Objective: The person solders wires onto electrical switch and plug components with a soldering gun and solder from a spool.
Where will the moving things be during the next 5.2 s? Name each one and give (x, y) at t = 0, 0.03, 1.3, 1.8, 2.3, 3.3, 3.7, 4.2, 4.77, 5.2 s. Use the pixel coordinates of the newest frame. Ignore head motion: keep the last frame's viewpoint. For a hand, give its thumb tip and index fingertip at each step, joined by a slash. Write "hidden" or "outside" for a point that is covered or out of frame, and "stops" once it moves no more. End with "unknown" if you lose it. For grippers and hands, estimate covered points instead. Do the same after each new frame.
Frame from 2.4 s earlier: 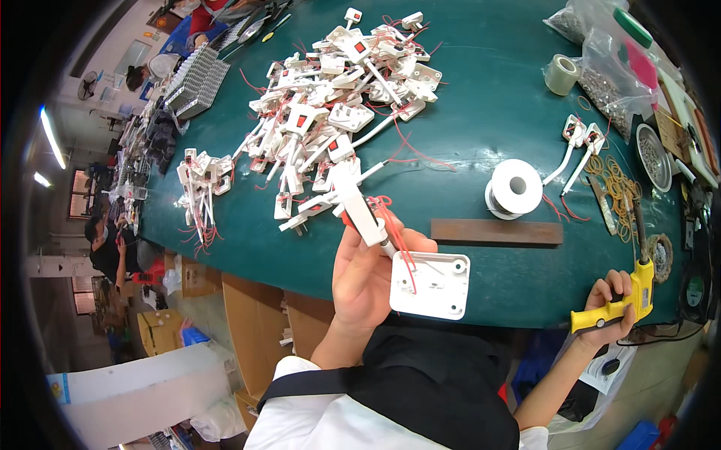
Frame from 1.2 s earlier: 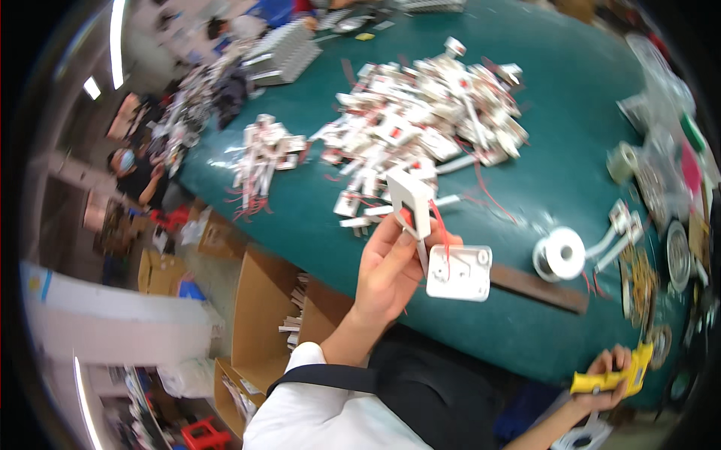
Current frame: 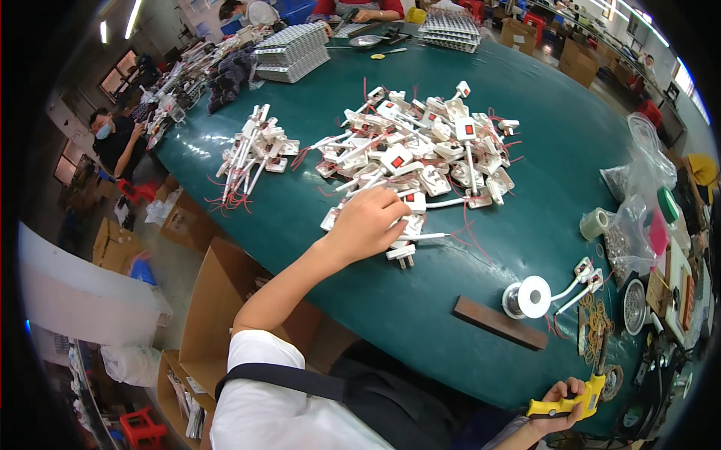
yellow soldering gun: (590, 395) (590, 394) (593, 402) (563, 374) (553, 372) (560, 395) (550, 392) (515, 391) (520, 382) (521, 382)
white switch and plug assembly with red wires: (403, 238) (407, 236) (490, 293) (525, 345) (517, 373) (525, 352) (509, 343) (500, 350) (495, 364) (488, 364)
left hand: (403, 223)/(405, 216) (406, 228)/(409, 222) (376, 217)/(391, 216) (408, 250)/(424, 249) (393, 266)/(407, 266) (403, 292)/(409, 276) (419, 288)/(407, 264) (495, 339)/(496, 332) (484, 363)/(500, 345) (481, 358)/(489, 343)
right hand: (580, 403)/(585, 390) (580, 402)/(585, 389) (578, 418)/(592, 385) (518, 371)/(593, 349) (506, 377)/(581, 341) (518, 374)/(597, 379) (511, 370)/(588, 378) (497, 382)/(547, 380) (499, 378)/(550, 376) (496, 379)/(549, 372)

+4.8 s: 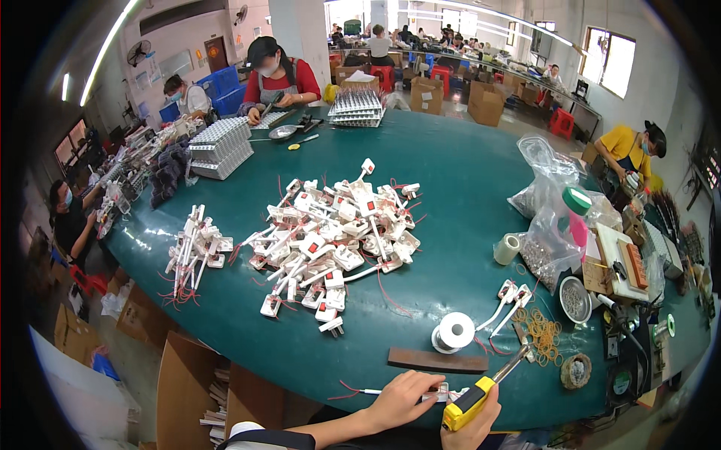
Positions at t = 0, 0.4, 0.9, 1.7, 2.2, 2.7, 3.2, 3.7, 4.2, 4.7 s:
yellow soldering gun: (471, 402) (471, 401) (476, 386) (479, 394) (472, 400) (502, 418) (545, 419) (511, 429) stops
left hand: (433, 397)/(441, 378) (429, 393)/(431, 379) (431, 391)/(433, 383) (433, 392)/(428, 387) (415, 387)/(415, 385) (420, 389)/(417, 386) stops
right hand: (451, 405)/(496, 387) (447, 406)/(493, 384) (460, 395)/(492, 377) (462, 393)/(503, 377) (452, 401)/(499, 383) (471, 411)/(531, 395) (533, 436)/(555, 389) (491, 442)/(512, 408) (485, 443)/(508, 407) (483, 449)/(506, 410)

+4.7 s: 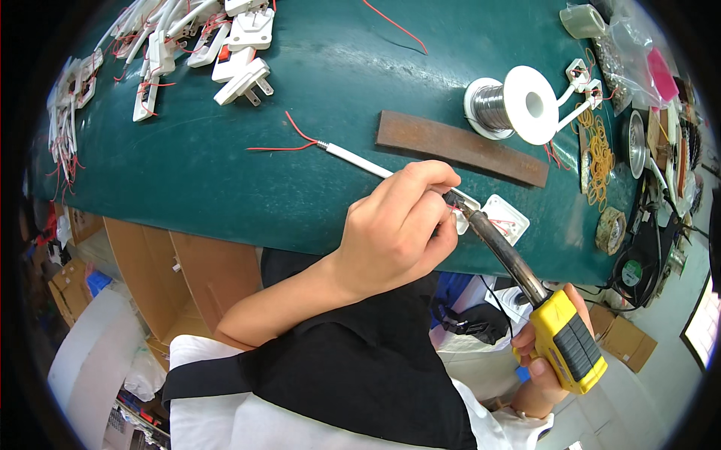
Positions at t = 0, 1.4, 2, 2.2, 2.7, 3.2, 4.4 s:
yellow soldering gun: (567, 340) (590, 345) (591, 295) (624, 329) (591, 353) (571, 285) (481, 336)
left hand: (439, 211)/(435, 215) (445, 210)/(440, 213) (445, 213)/(439, 214) (441, 212)/(439, 212) (446, 219)/(442, 219) (437, 208)/(436, 210) (433, 186)/(441, 197)
right hand: (532, 360)/(562, 282) (556, 367)/(593, 288) (579, 297)/(616, 279) (603, 319)/(636, 299) (566, 373)/(607, 301) (543, 311)/(571, 240) (458, 353)/(483, 290)

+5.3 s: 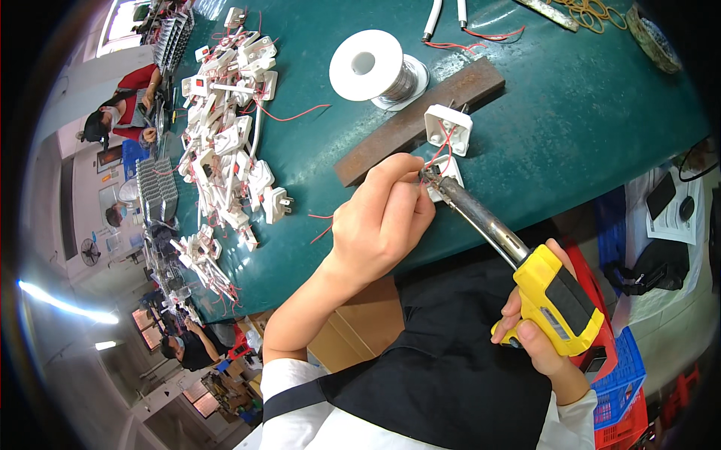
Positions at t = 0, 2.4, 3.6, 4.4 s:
yellow soldering gun: (555, 299) (563, 289) (572, 292) (581, 295)
right hand: (518, 325)/(539, 240) (528, 324)/(536, 236) (538, 320)/(552, 228) (544, 326)/(562, 232)

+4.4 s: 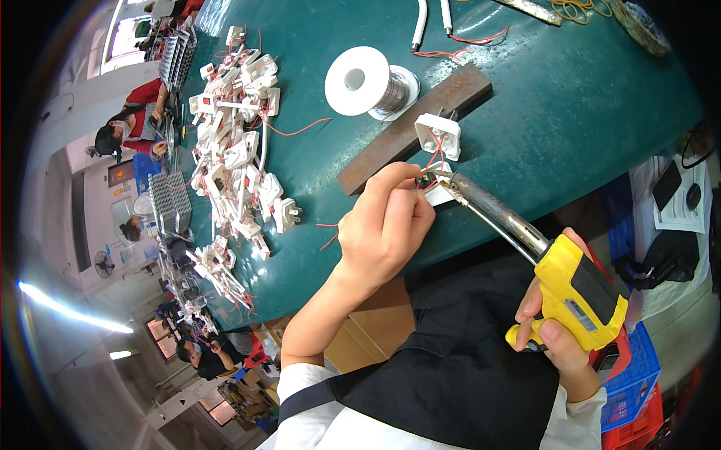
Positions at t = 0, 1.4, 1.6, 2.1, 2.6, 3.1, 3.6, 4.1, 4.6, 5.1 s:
yellow soldering gun: (579, 290) (619, 270) (608, 291) (593, 300) (592, 297) (585, 298) (708, 190) hidden hidden hidden
white switch and plug assembly with red wires: (436, 183) (435, 179) (433, 180) (429, 175) (431, 174) (432, 175) (424, 186) (339, 192) (169, 255) (205, 258)
left hand: (405, 188)/(408, 195) (401, 211)/(394, 200) (403, 212)/(395, 205) (397, 213)/(390, 209) (398, 212)/(391, 207) (399, 211)/(393, 207) (388, 222)/(381, 208) (324, 236)/(323, 220) (196, 274)/(197, 269) (213, 272)/(213, 272)
right hand: (542, 323)/(559, 228) (582, 319)/(591, 203) (570, 329)/(584, 226) (556, 326)/(569, 240) stops

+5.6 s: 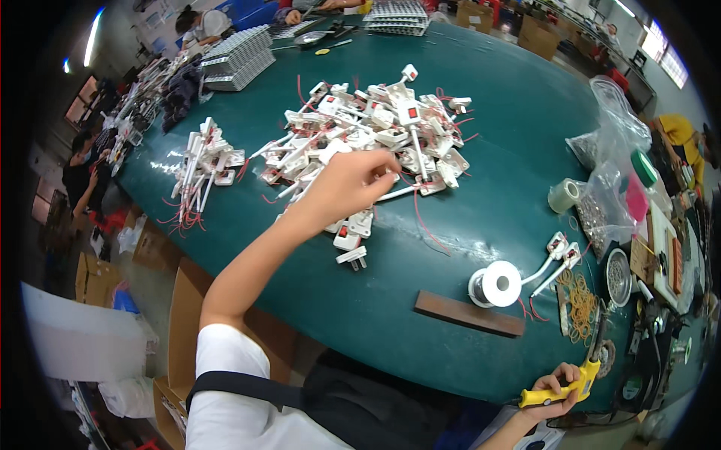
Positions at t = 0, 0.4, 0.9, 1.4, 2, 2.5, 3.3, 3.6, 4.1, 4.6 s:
yellow soldering gun: (584, 379) (582, 385) (581, 384) (582, 381) (586, 375) (587, 373) (583, 383) (583, 380) (581, 385) (541, 358)
white switch and plug assembly with red wires: (410, 112) (402, 108) (402, 80) (412, 90) (472, 229) (416, 253) (463, 320) (470, 317) stops
left hand: (384, 172)/(383, 165) (407, 146)/(395, 134) (380, 126)/(383, 121) (372, 136)/(377, 138) (409, 238)/(414, 239) (356, 249)/(364, 250) (422, 295)/(424, 292) (426, 297)/(438, 291) (430, 321)/(440, 311) (436, 322)/(452, 321)
right hand: (574, 391)/(580, 377) (575, 397)/(576, 384) (570, 396)/(575, 382) (576, 394)/(578, 378) (579, 392)/(581, 375) (578, 392)/(580, 373) (574, 397)/(577, 384) (574, 395)/(582, 374) (567, 404)/(573, 385) (530, 382)/(535, 348)

